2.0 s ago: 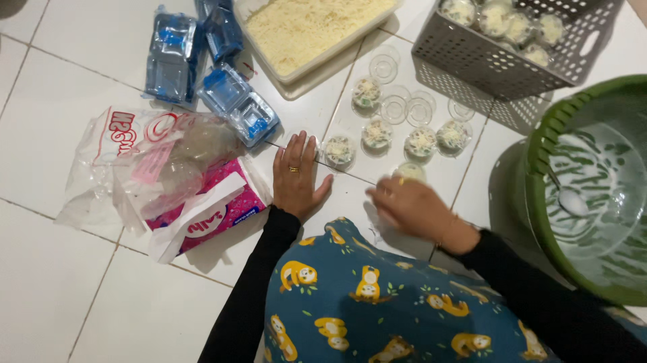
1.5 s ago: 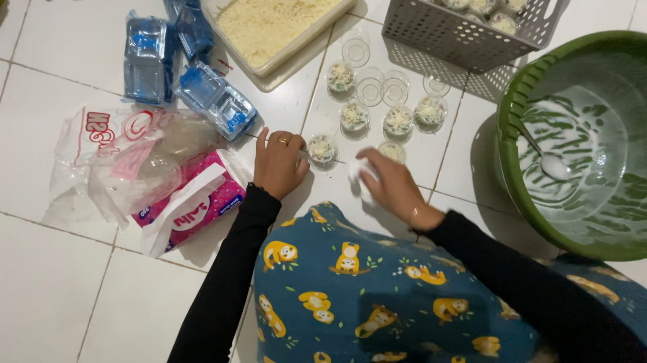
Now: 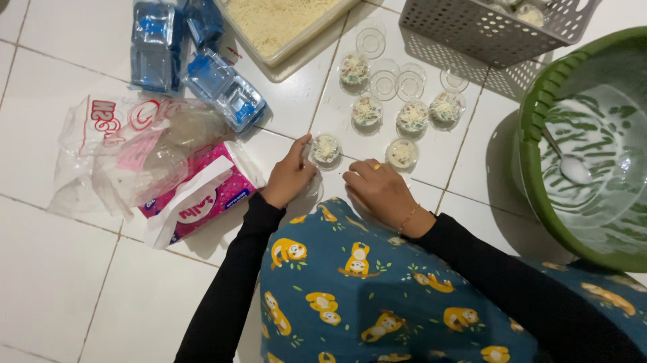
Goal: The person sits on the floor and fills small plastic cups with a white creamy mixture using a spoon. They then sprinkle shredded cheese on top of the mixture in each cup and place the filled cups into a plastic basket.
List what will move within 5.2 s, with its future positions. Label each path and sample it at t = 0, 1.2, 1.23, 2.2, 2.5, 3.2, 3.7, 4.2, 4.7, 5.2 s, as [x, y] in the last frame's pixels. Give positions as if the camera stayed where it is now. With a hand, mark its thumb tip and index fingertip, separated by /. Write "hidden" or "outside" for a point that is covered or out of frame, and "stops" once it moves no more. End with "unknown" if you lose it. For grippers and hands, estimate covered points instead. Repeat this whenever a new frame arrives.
small lidded plastic cup of cheese-topped dessert: [326, 148] [329, 150] [330, 150] [368, 148] [408, 152] hidden hidden [406, 151] stops
small lidded plastic cup of cheese-topped dessert: [366, 111] [366, 111] [366, 111] [366, 111] [371, 113] [362, 127] [358, 135] [359, 137] [357, 137] [348, 129]
left hand: [312, 168]/[311, 138] [316, 156]/[314, 142] [315, 156]/[314, 142] [342, 146]/[345, 127] [361, 135]/[374, 85] [358, 146]/[361, 108] [356, 156]/[356, 117] [361, 158]/[351, 122] [353, 149]/[346, 125] [345, 141]/[334, 119]
right hand: [349, 185]/[348, 180] [341, 153]/[348, 147] [341, 153]/[348, 146] [386, 151]/[379, 130] [427, 156]/[429, 129] [378, 138]/[383, 124] [373, 136]/[376, 135] [369, 80]/[372, 77] outside outside

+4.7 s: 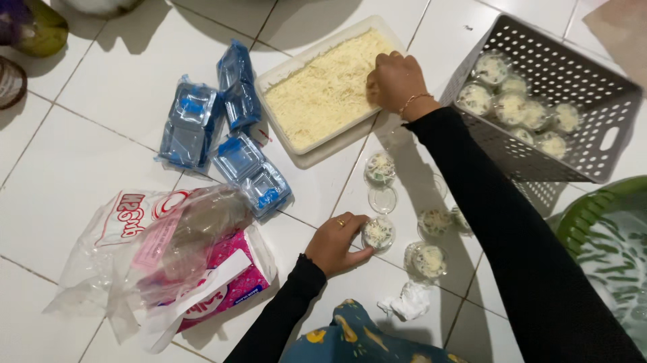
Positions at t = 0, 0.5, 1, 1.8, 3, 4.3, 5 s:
small lidded plastic cup of cheese-topped dessert: [378, 233] [369, 225] [371, 225] [363, 222] [349, 247] [354, 242] [353, 237]
crumpled white tissue: [407, 302] [407, 302] [407, 302] [407, 302] [366, 252] hidden hidden
left hand: [373, 247]/[368, 221] [366, 238]/[358, 216] [368, 238]/[359, 216] [366, 240]/[356, 216] [344, 266]/[354, 231] [348, 262]/[337, 236] [338, 252]/[339, 225]
right hand: [372, 90]/[371, 88] [377, 88]/[379, 93] [378, 89]/[372, 95] [371, 228]/[374, 226] [368, 242]/[365, 238] [379, 282]/[361, 259] [354, 287]/[355, 275]

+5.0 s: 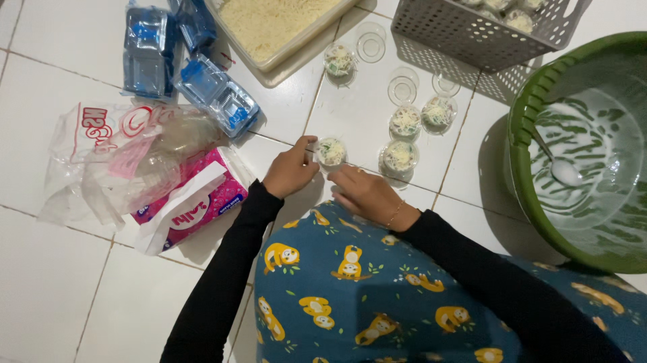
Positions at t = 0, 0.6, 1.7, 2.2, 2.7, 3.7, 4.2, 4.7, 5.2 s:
small lidded plastic cup of cheese-topped dessert: [331, 151] [333, 145] [340, 143] [410, 153] stops
small lidded plastic cup of cheese-topped dessert: [405, 122] [405, 122] [405, 122] [405, 122] [401, 123] [361, 140] [336, 149] [322, 156] [321, 157]
crumpled white tissue: hidden [364, 207] [364, 207] [364, 207] [364, 207] [345, 146] [338, 141] [332, 136] [320, 141]
left hand: [316, 166]/[315, 142] [320, 155]/[317, 140] [325, 146]/[325, 132] [377, 125]/[386, 93] [382, 138]/[401, 104] [300, 116]/[356, 143] [343, 172]/[330, 110] [325, 178]/[318, 115] [327, 175]/[314, 113]
right hand: [333, 193]/[332, 181] [343, 151]/[348, 154] [353, 148]/[357, 124] [430, 154]/[429, 137] [383, 225]/[361, 200] [350, 139]/[346, 132] [351, 152]/[346, 134] [341, 144]/[337, 133] [328, 140]/[324, 139]

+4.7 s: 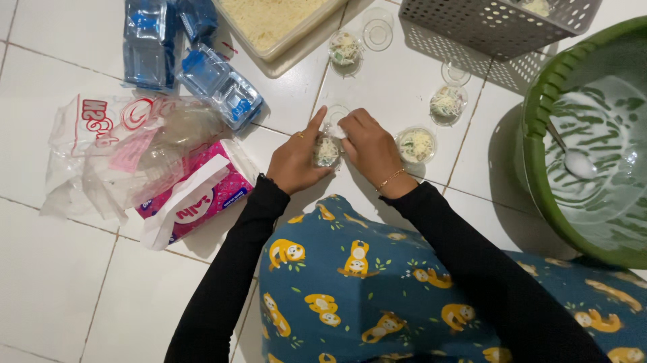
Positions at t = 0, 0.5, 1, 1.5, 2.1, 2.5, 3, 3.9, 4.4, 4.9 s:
small lidded plastic cup of cheese-topped dessert: [326, 150] [326, 151] [325, 150] [326, 146] [330, 141] [327, 145] [331, 147] [331, 150] [354, 144] [418, 144]
crumpled white tissue: [336, 130] [324, 134] [342, 155] [344, 157] [345, 161] [352, 177] [361, 196] stops
left hand: [329, 173]/[321, 108] [330, 170]/[318, 106] [333, 172]/[321, 109] [304, 147]/[321, 126] [324, 162]/[313, 160] [321, 168]/[307, 162] [311, 158]/[316, 142] [319, 155]/[318, 142] [332, 148]/[332, 127] [344, 89]/[319, 35]
right hand: [345, 138]/[341, 127] [332, 134]/[328, 133] [348, 152]/[344, 153] [358, 175]/[360, 174] [335, 159]/[342, 155] [353, 173]/[355, 170] [344, 165]/[344, 159] [339, 158]/[334, 140] [369, 149]/[368, 124] [426, 154]/[447, 124]

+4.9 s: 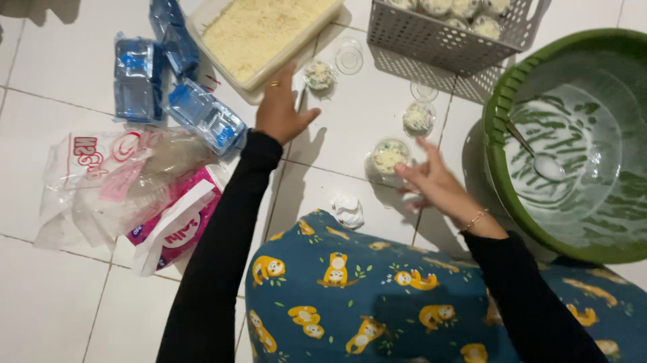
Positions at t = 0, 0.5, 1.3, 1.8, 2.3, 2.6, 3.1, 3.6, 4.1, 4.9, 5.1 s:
small lidded plastic cup of cheese-topped dessert: [389, 157] [385, 102] [386, 81] [387, 67] stops
small lidded plastic cup of cheese-topped dessert: [319, 76] [321, 85] [310, 133] stops
crumpled white tissue: [347, 210] [347, 210] [347, 210] [347, 210] [347, 210] [347, 210] [347, 210] [347, 210] [347, 210] [350, 185] [351, 178]
left hand: [320, 111]/[293, 64] [328, 103]/[313, 41] [293, 149]/[284, 124] [288, 152]/[282, 120] [290, 154]/[281, 122] [292, 155]/[283, 121] [295, 155]/[286, 122] [293, 156]/[285, 122] [294, 156]/[286, 123] [312, 146]/[281, 99] [321, 150]/[308, 104]
right hand: [396, 167]/[416, 138] [381, 101]/[378, 108] [313, 23]/[311, 9] outside [297, 14]/[297, 10] [315, 128]/[311, 125] [333, 131]/[322, 127] [333, 147]/[317, 140] [343, 138]/[325, 128] [329, 218]/[320, 201] [350, 183]/[345, 164]

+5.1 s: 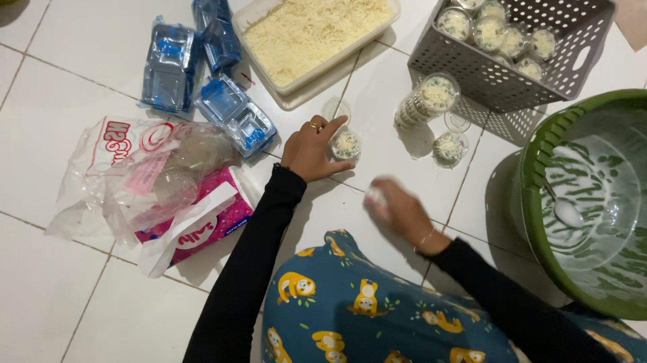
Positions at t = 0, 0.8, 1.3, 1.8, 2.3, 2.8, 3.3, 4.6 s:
small lidded plastic cup of cheese-topped dessert: [345, 144] [345, 151] [344, 153] [340, 156] [340, 156] [340, 156] [340, 156] [338, 165]
crumpled white tissue: [374, 197] [365, 159] hidden hidden hidden hidden hidden hidden
rectangular plastic tub of shredded cheese: [315, 35] [315, 35] [315, 35] [315, 35] [318, 41] [318, 78] stops
left hand: [349, 165]/[345, 117] [345, 174]/[347, 131] [340, 175]/[328, 141] [309, 142]/[304, 120] [303, 116]/[299, 122] [300, 163]/[297, 156] [299, 177]/[314, 177] [323, 169]/[323, 159]
right hand: [374, 202]/[371, 183] [364, 154]/[360, 151] [384, 161]/[386, 173] [349, 191]/[342, 174] [340, 209]/[333, 198] [336, 196]/[320, 191] [341, 194]/[347, 193] [350, 168]/[339, 155]

